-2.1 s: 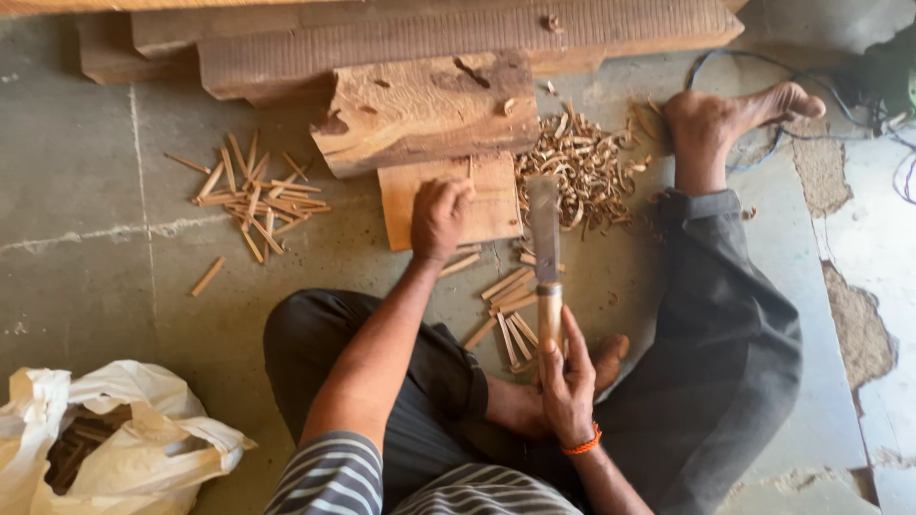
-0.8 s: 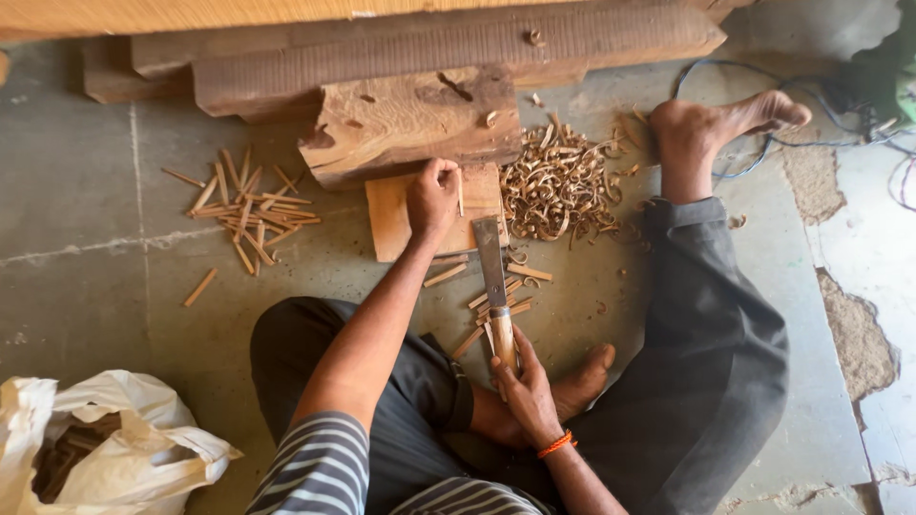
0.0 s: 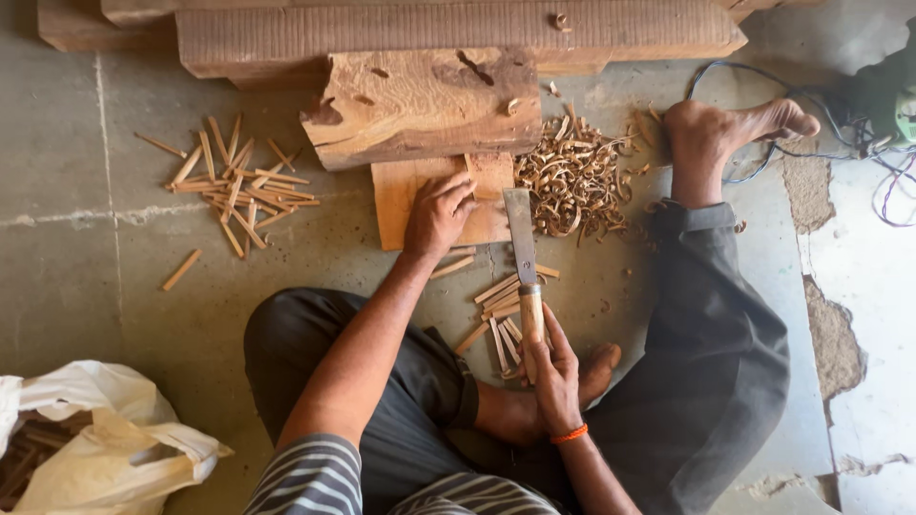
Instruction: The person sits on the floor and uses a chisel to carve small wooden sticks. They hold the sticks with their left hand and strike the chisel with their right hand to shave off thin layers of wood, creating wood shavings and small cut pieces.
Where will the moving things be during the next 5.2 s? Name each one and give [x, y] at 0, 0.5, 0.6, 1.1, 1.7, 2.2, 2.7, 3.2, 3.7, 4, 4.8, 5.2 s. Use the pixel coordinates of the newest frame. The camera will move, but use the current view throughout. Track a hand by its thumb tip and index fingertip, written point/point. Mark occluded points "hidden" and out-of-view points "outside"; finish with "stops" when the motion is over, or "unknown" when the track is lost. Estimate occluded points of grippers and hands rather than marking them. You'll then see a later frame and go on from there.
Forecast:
wide chisel with wooden handle: [530, 289] [505, 258] [503, 260] [500, 243] [540, 261] [513, 271] [521, 268] [500, 257] [503, 258] [499, 261] [542, 314] [637, 326]
small thin wooden stick: [468, 169] [468, 158] [467, 162] [468, 163] [470, 165] [470, 166] [472, 164] hidden hidden hidden [360, 181] hidden
left hand: [474, 203]/[471, 180] [475, 200]/[478, 189] [473, 198]/[476, 189] [471, 198]/[480, 194] [476, 200]/[476, 192] [476, 199]/[476, 181] [474, 200]/[473, 188] [475, 201]/[478, 187] [481, 203]/[483, 195] [476, 209]/[482, 188] [339, 184]/[339, 186] [532, 398]/[528, 365]
right hand: [533, 334]/[542, 304] [511, 302]/[522, 272] [505, 300]/[518, 271] [504, 295]/[517, 265] [544, 310]/[549, 282] [518, 316]/[528, 287] [523, 311]/[535, 284] [503, 300]/[516, 270] [505, 298]/[518, 268] [500, 291]/[513, 260] [550, 361]/[549, 338] [639, 385]/[603, 347]

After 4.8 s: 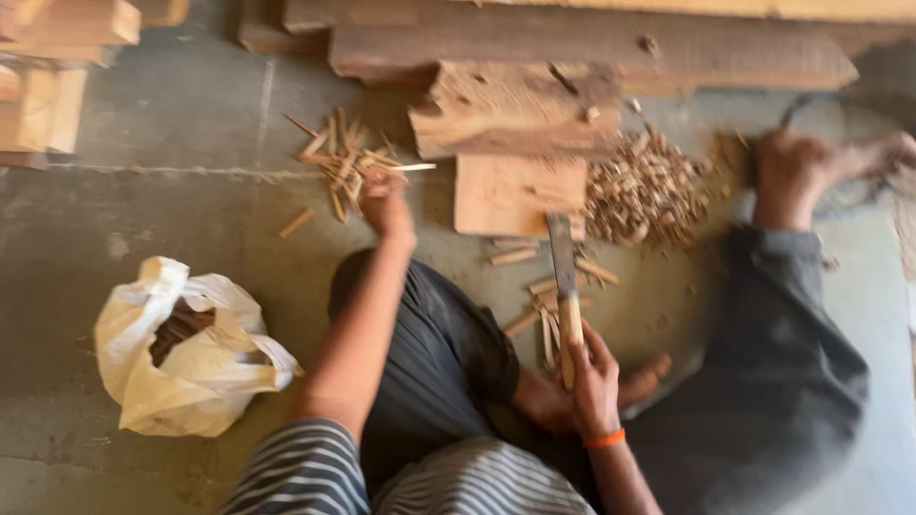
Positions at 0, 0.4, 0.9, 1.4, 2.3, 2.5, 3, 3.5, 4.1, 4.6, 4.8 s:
wide chisel with wooden handle: [567, 295] [655, 298] [655, 297] [653, 298] [669, 294] [662, 294] [638, 287] [581, 264] [549, 266] [528, 219] [535, 261]
small thin wooden stick: hidden hidden hidden hidden [525, 260] [515, 235] [512, 172] [517, 169] [515, 163] stops
left hand: [393, 168]/[392, 170] [549, 362]/[548, 333] [574, 374]/[556, 367] [576, 389]/[558, 379] [522, 254]/[521, 259] [512, 230]/[510, 234] [516, 160]/[509, 154] [521, 194]/[520, 175] [517, 192]/[518, 170] [516, 192]/[524, 178] [506, 188]/[520, 181]
right hand: [572, 338]/[572, 320] [654, 352]/[621, 319] [656, 350]/[620, 315] [658, 351]/[618, 317] [661, 340]/[635, 313] [656, 340]/[630, 313] [633, 328]/[614, 308] [578, 308]/[590, 283] [551, 312]/[567, 286] [524, 252]/[543, 228] [535, 298]/[551, 272]

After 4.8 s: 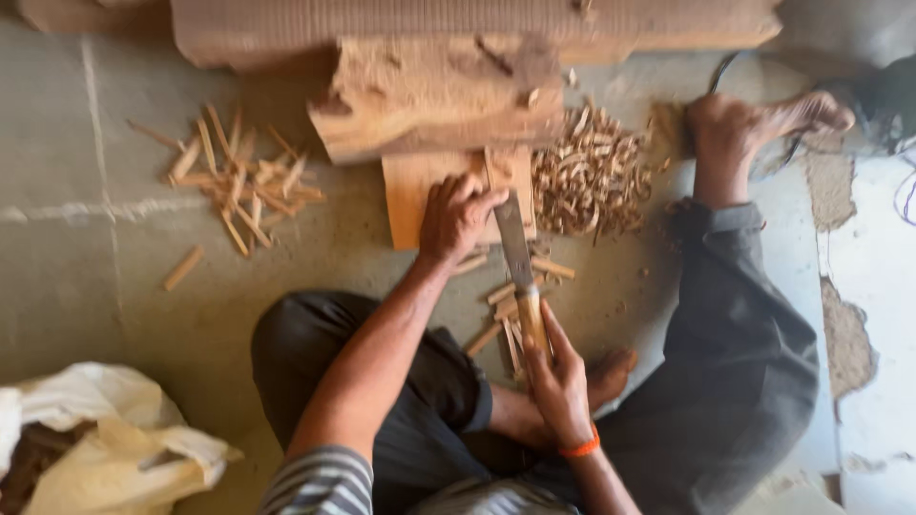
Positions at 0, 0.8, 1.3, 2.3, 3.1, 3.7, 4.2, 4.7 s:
wide chisel with wooden handle: [527, 290] [574, 259] [576, 288] [574, 285] [550, 292] [532, 260] [525, 245] [572, 282]
small thin wooden stick: [488, 167] [497, 164] [502, 169] [494, 169] [490, 161] [495, 153] [500, 147] [495, 161]
left hand: [486, 195]/[503, 188] [493, 201]/[508, 185] [499, 206]/[504, 190] [507, 199]/[510, 183] [504, 191]/[511, 170] [496, 188]/[507, 185] [494, 197]/[512, 189] [503, 196]/[507, 188]
right hand: [529, 337]/[544, 301] [571, 332]/[592, 287] [579, 348]/[589, 311] [577, 340]/[586, 306] [556, 350]/[568, 314] [536, 315]/[549, 283] [526, 297]/[539, 262] [575, 335]/[588, 301]

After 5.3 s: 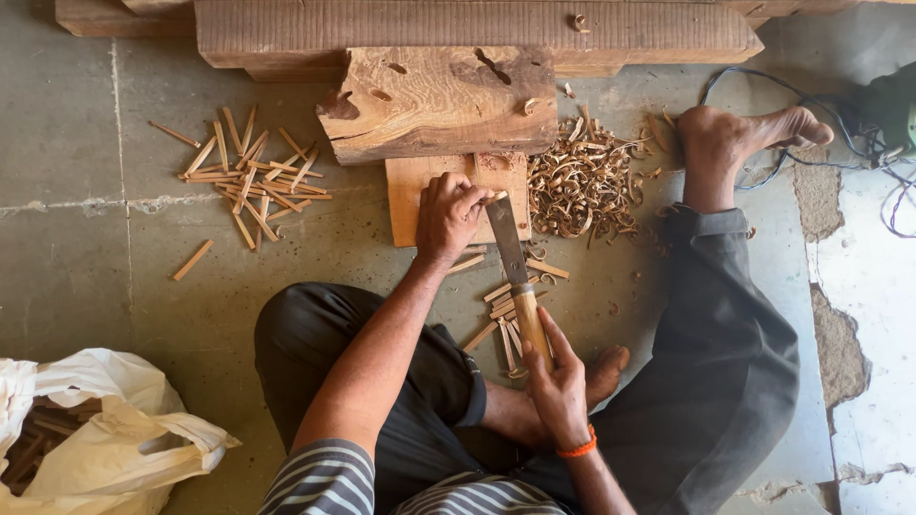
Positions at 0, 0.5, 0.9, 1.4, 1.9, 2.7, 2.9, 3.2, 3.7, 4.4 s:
wide chisel with wooden handle: [522, 289] [509, 271] [500, 250] [542, 285] [514, 268] [568, 303] [559, 302] [553, 304] [545, 298] [513, 271]
small thin wooden stick: [472, 169] [472, 172] [480, 158] [477, 174] [475, 171] [486, 198] [484, 194] [468, 189] [477, 178] [479, 171]
left hand: [482, 203]/[484, 192] [476, 201]/[486, 201] [477, 209]/[488, 201] [486, 208]/[484, 193] [479, 209]/[485, 200] [479, 171]/[476, 170] [488, 199]/[480, 184] [490, 218]/[488, 203] [481, 208]/[493, 196] [475, 209]/[487, 197]
right hand: [526, 348]/[539, 313] [514, 325]/[527, 292] [503, 293]/[518, 262] [548, 340]/[556, 305] [523, 320]/[533, 290] [570, 364]/[583, 328] [565, 360]/[574, 326] [558, 357]/[568, 324] [548, 355]/[559, 322] [517, 324]/[530, 293]

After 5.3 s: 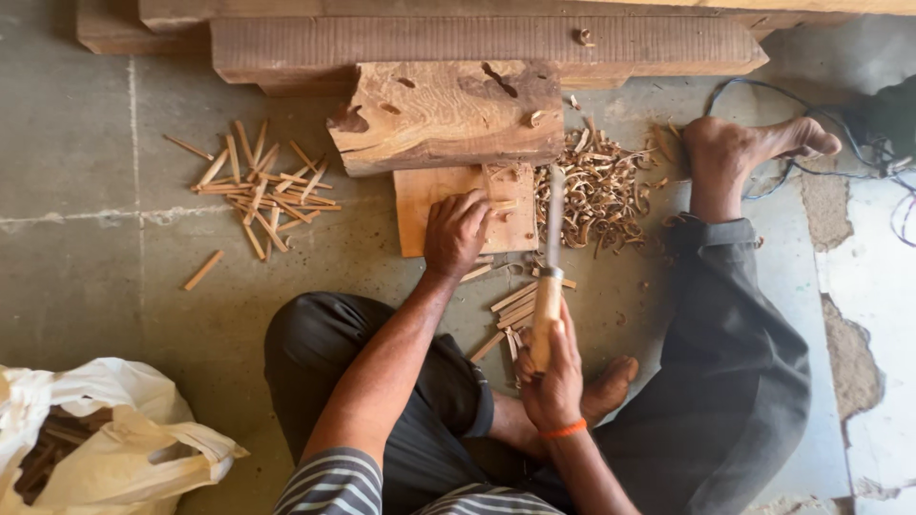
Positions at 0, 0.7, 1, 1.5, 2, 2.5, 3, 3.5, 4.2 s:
wide chisel with wooden handle: [551, 273] [523, 285] [513, 255] [510, 254] [514, 266] [515, 259] [521, 318] [565, 313] [627, 317]
small thin wooden stick: [485, 182] [486, 179] hidden hidden hidden hidden [426, 178] hidden hidden
left hand: [489, 212]/[488, 202] [487, 211]/[490, 201] [481, 211]/[492, 198] [479, 211]/[491, 200] [483, 212]/[494, 202] [485, 216]/[495, 205] [420, 188]/[418, 182] [311, 226]/[313, 226] [474, 307]/[475, 301]
right hand: [557, 326]/[554, 297] [529, 338]/[539, 309] [517, 301]/[530, 273] [514, 316]/[532, 292] [512, 310]/[530, 277] [517, 314]/[533, 283] [527, 367]/[532, 337] [581, 364]/[576, 339] [618, 359]/[603, 351]

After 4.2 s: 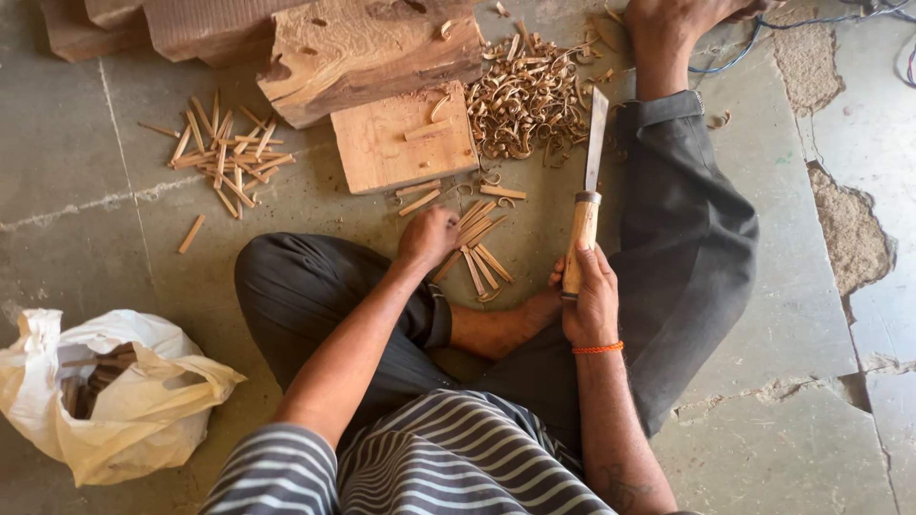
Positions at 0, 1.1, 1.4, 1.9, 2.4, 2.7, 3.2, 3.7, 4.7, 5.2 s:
wide chisel with wooden handle: [588, 197] [550, 200] [536, 207] [529, 207] [520, 205] [492, 204] [476, 201] [474, 184] [500, 209] [472, 190]
small thin wooden stick: hidden [426, 121] [425, 110] [427, 103] [429, 96] [431, 94] [432, 97] [442, 99] stops
left hand: [457, 226]/[458, 222] [428, 130]/[427, 113] [430, 140]/[427, 122] [440, 142]/[449, 126] [445, 140]/[445, 113] [444, 134]/[439, 103] [442, 131]/[448, 123] [449, 144]/[454, 128] [450, 137]/[449, 110] [446, 132]/[451, 131]
right hand: [582, 241]/[570, 238] [544, 248]/[546, 233] [535, 253]/[543, 236] [531, 252]/[542, 233] [529, 252]/[539, 227] [501, 253]/[512, 221] [480, 240]/[496, 209] [473, 215]/[485, 189] [509, 255]/[520, 226] [479, 226]/[491, 194]

